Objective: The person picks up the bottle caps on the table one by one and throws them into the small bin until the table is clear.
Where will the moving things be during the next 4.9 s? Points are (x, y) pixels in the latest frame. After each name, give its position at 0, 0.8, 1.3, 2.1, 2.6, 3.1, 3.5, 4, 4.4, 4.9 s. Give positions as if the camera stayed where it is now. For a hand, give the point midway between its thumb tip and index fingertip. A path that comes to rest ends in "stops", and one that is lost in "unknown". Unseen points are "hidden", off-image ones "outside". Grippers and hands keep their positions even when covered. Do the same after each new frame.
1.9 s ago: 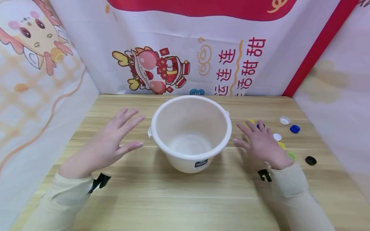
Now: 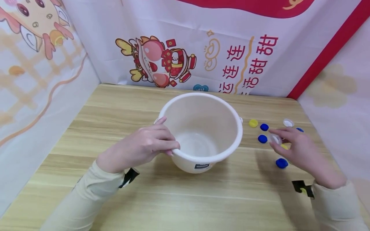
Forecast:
white bottle cap: (276, 139) (242, 110) (223, 106) (203, 109) (198, 129) (194, 150) stops
right hand: (266, 138) (231, 112) (213, 112) (193, 112) (192, 109) (220, 100) (259, 113) (277, 147) (279, 163) (277, 164)

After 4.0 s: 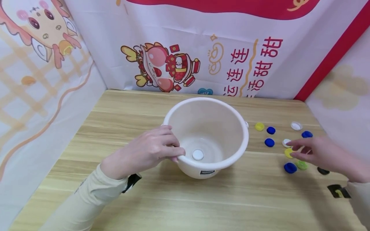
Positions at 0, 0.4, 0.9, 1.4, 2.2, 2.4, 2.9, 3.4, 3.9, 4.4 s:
blue bottle cap: (290, 167) (290, 167) (291, 167) (290, 168) (291, 168) (290, 168) (290, 168) (293, 158) (291, 129) (271, 104)
right hand: (284, 151) (287, 167) (285, 169) (285, 170) (285, 169) (285, 168) (285, 168) (287, 159) (287, 131) (266, 108)

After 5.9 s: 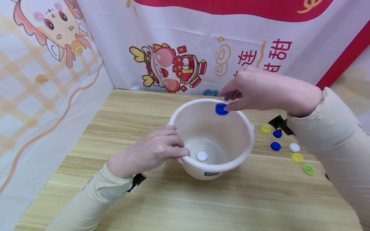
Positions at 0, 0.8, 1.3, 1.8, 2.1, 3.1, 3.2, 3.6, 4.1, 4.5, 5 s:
blue bottle cap: (222, 109) (212, 143) stops
blue bottle cap: (276, 146) (276, 146) (276, 146) (276, 146) (276, 146) (272, 146) (271, 146) (271, 146) (271, 147) (277, 136) (287, 114)
right hand: (220, 108) (245, 106) (275, 121) (280, 143) (274, 147) (266, 150) (266, 150) (266, 150) (266, 150) (269, 139) (275, 117)

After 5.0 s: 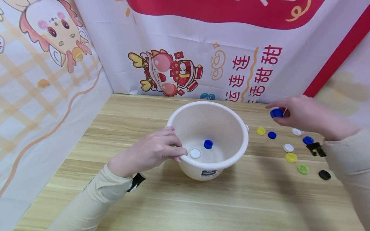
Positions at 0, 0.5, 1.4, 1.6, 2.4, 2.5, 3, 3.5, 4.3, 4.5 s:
blue bottle cap: (277, 114) (262, 101) (219, 105) (213, 108) (219, 151) stops
right hand: (267, 117) (256, 109) (213, 111) (206, 112) (205, 119) (209, 118) (248, 116) (285, 134) (317, 166) (317, 170)

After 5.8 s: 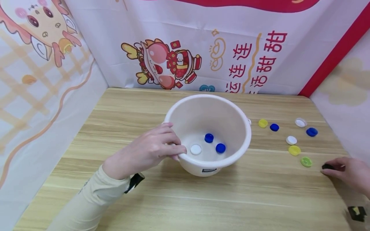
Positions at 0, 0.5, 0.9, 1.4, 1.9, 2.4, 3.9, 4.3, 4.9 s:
black bottle cap: (328, 167) (328, 168) (331, 168) (327, 158) (312, 142) (299, 124) (225, 111) (223, 112) (206, 156)
right hand: (323, 167) (323, 167) (323, 165) (319, 156) (304, 141) (290, 125) (218, 115) (215, 116) (226, 119)

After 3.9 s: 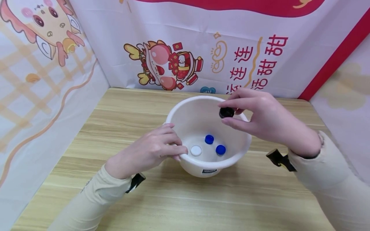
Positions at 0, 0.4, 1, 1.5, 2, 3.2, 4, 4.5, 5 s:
black bottle cap: (227, 113) (224, 114) (206, 157) stops
light green bottle cap: (305, 164) (305, 164) (305, 164) (305, 164) (305, 164) (306, 165) (306, 167) (310, 164) (303, 147)
right hand: (219, 116) (216, 117) (227, 121) (269, 130) (302, 152) (301, 165) (302, 166) (304, 165) (297, 147)

